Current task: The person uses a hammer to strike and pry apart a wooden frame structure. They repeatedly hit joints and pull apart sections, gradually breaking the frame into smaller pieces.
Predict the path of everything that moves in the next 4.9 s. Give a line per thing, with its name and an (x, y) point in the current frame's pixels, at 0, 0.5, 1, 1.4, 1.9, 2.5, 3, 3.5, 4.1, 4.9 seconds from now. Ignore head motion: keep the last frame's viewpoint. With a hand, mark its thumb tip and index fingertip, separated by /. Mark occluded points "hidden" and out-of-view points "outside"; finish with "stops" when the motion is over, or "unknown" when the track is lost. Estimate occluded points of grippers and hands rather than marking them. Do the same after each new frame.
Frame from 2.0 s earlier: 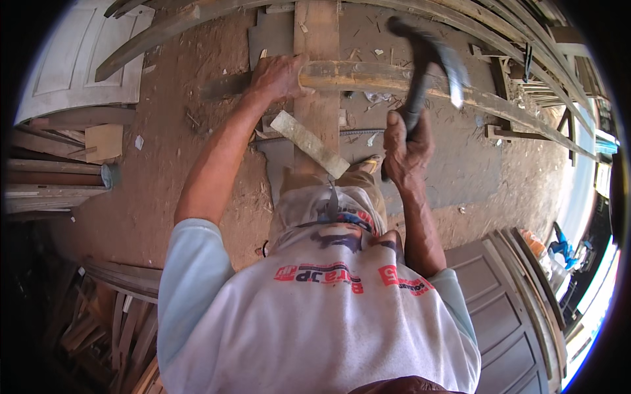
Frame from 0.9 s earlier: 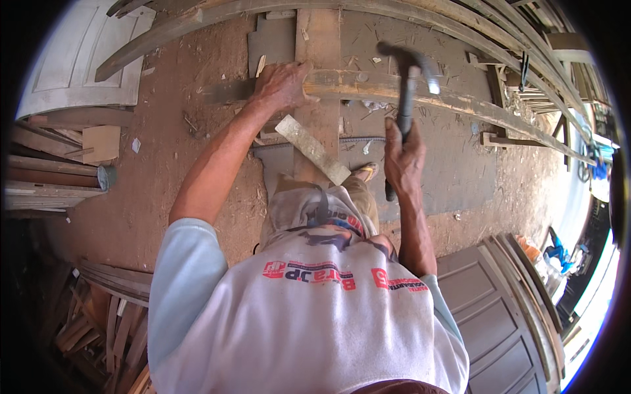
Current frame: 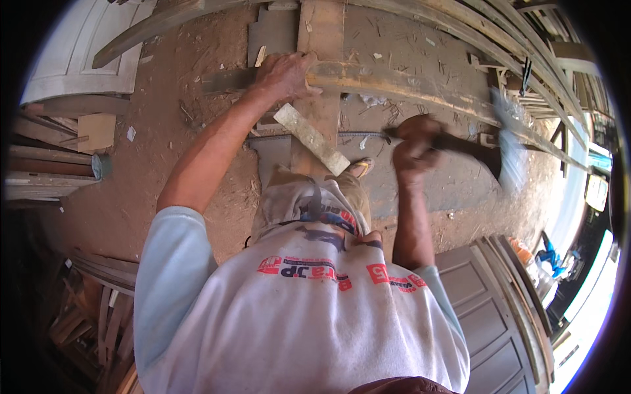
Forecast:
claw hammer: (468, 148) (438, 116) (390, 99) (382, 102) (379, 104) (383, 101) (378, 104) (380, 98) (403, 100) (387, 102)
right hand: (421, 117)/(416, 117) (418, 118)/(409, 113) (379, 111)/(380, 124) (372, 113)/(381, 121) (369, 116)/(375, 124) (370, 104)/(377, 114) (372, 119)/(378, 128) (374, 115)/(380, 118) (387, 112)/(388, 117) (377, 113)/(383, 122)

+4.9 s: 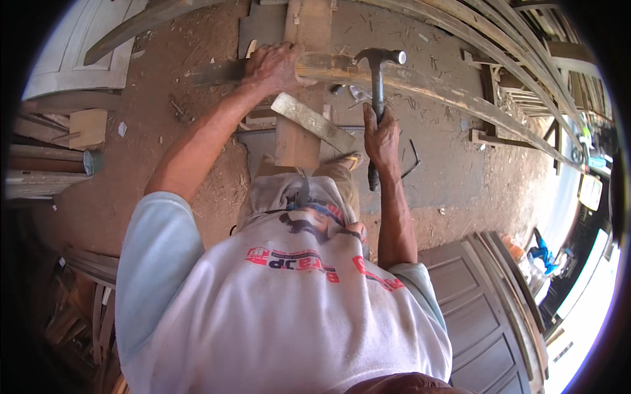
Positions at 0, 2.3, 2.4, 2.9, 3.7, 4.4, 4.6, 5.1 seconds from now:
claw hammer: (378, 97) (408, 50) (400, 48) (393, 47) (399, 45) (397, 42) (402, 44) (490, 44)
long weathered wooden beam: (396, 78) (384, 58) (383, 58) (433, 72) (439, 73) (433, 72) (433, 73) (404, 61)
left hand: (312, 96)/(299, 63) (298, 69)/(288, 33) (319, 68)/(314, 34) (332, 47)/(342, 40) (330, 51)/(340, 45) (333, 56)/(344, 37) (312, 69)/(315, 29) (315, 67)/(318, 31)
right hand: (367, 108)/(373, 117) (401, 62)/(408, 55) (397, 64)/(405, 54) (394, 61)/(400, 51) (398, 63)/(401, 51) (396, 60)/(401, 50) (398, 61)/(403, 51) (470, 22)/(461, 15)

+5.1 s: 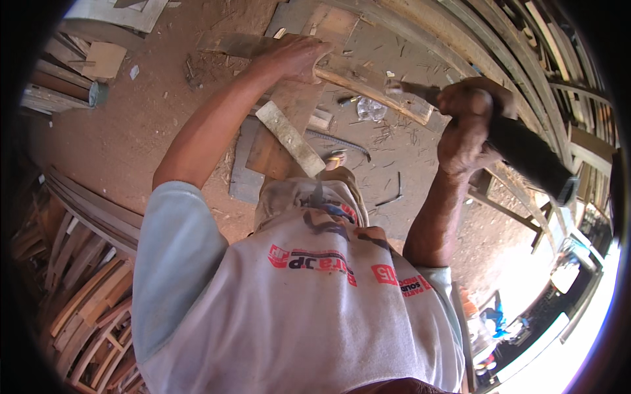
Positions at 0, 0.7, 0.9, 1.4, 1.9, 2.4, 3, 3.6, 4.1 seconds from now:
claw hammer: (483, 123) (379, 142) (376, 114) (382, 127) (382, 141) (378, 133) (353, 123) (399, 172) (445, 151)
long weathered wooden beam: (404, 101) (422, 112) (424, 114) (418, 118) (428, 122) (415, 118) (418, 117) (419, 117) (397, 103)
left hand: (314, 83)/(330, 47) (318, 83)/(331, 49) (308, 80)/(318, 49) (307, 81)/(318, 51) (312, 84)/(322, 54) (317, 81)/(323, 64) (307, 84)/(318, 58) (300, 83)/(317, 52) (303, 82)/(321, 46)
right hand: (467, 93)/(465, 80) (401, 165)/(389, 138) (372, 129)/(361, 135) (371, 149)/(366, 157) (366, 157)/(365, 162) (357, 148)/(363, 161) (339, 148)/(351, 153) (386, 187)/(403, 157) (438, 152)/(434, 122)

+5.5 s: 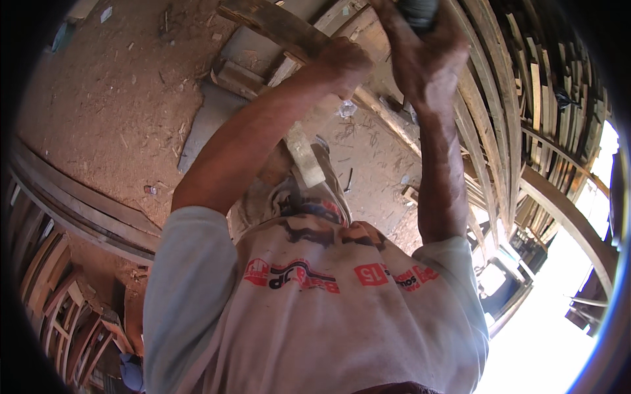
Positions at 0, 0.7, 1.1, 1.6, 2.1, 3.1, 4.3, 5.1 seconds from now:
claw hammer: (418, 15) (427, 19) (435, 22) (492, 145) (498, 142) (533, 139) (507, 163) (356, 46)
long weathered wooden beam: (385, 113) (400, 118) (265, 16) (422, 136) (424, 137) (431, 148) stops
short pale wooden block: (303, 156) (303, 156) (303, 156) (303, 156) (303, 156) (298, 123) (408, 156) (410, 138)
left hand: (345, 84)/(355, 70) (344, 94)/(367, 69) (345, 97)/(363, 60) (341, 90)/(360, 55) (351, 92)/(371, 56) (290, 160)/(276, 139) (385, 176)/(391, 139) (397, 157)/(382, 124)
right hand: outside/(412, 3) (485, 65)/(482, 56) (543, 132)/(538, 135) (544, 161)/(535, 158) (548, 141)/(541, 135) (533, 140)/(522, 133) (539, 138)/(520, 124) outside

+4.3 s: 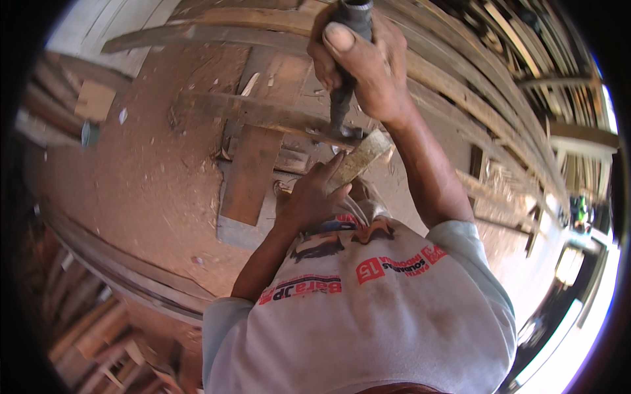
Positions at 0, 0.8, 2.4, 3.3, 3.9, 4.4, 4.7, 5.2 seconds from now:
claw hammer: (343, 89) (263, 92) (353, 81) (378, 110) (372, 118) (437, 128) (463, 178) (432, 243)
short pale wooden block: (357, 161) (340, 142) (349, 132) (332, 136) (323, 151) (328, 136) (328, 132) (356, 179)
left hand: (346, 190)/(337, 153) (346, 166)/(318, 143) (363, 143)/(331, 144) (343, 148)/(312, 135) (338, 162)/(311, 151) (341, 163)/(319, 151) (337, 161)/(318, 150) (352, 206)/(357, 190)
right hand: (318, 33)/(326, 44) (166, 80)/(177, 66) (272, 42)/(264, 27) outside/(348, 4) (420, 24)/(382, 28) (520, 116)/(505, 110) (541, 200)/(529, 187) (505, 281)/(497, 266)

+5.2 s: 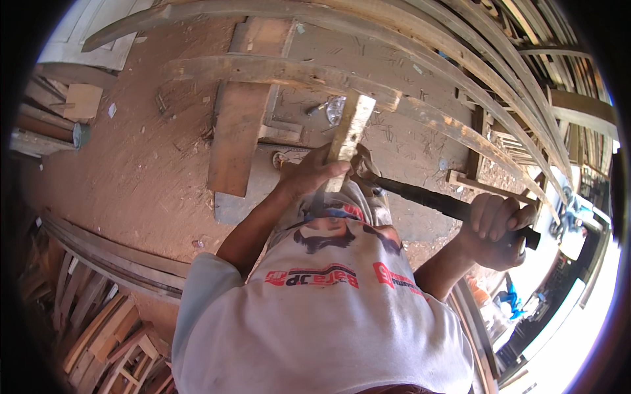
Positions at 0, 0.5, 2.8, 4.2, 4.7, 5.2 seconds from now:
claw hammer: (439, 201) (418, 171) (493, 131) (455, 104) (421, 84) (438, 78)
long weathered wooden beam: (389, 98) (389, 98) (427, 111) (396, 101) (385, 90) (381, 89)
short pale wooden block: (349, 136) (341, 123) (361, 18) stops
left hand: (347, 166)/(352, 151) (339, 158)/(328, 138) (345, 100)/(360, 72) (347, 96)/(357, 64) (350, 92)/(356, 60) (312, 91)/(319, 53)
right hand: (525, 246)/(515, 228) (423, 184)/(422, 179) (528, 126)/(520, 129) (476, 60)/(470, 68) (341, 8)/(353, 10) (438, 8)/(445, 22)

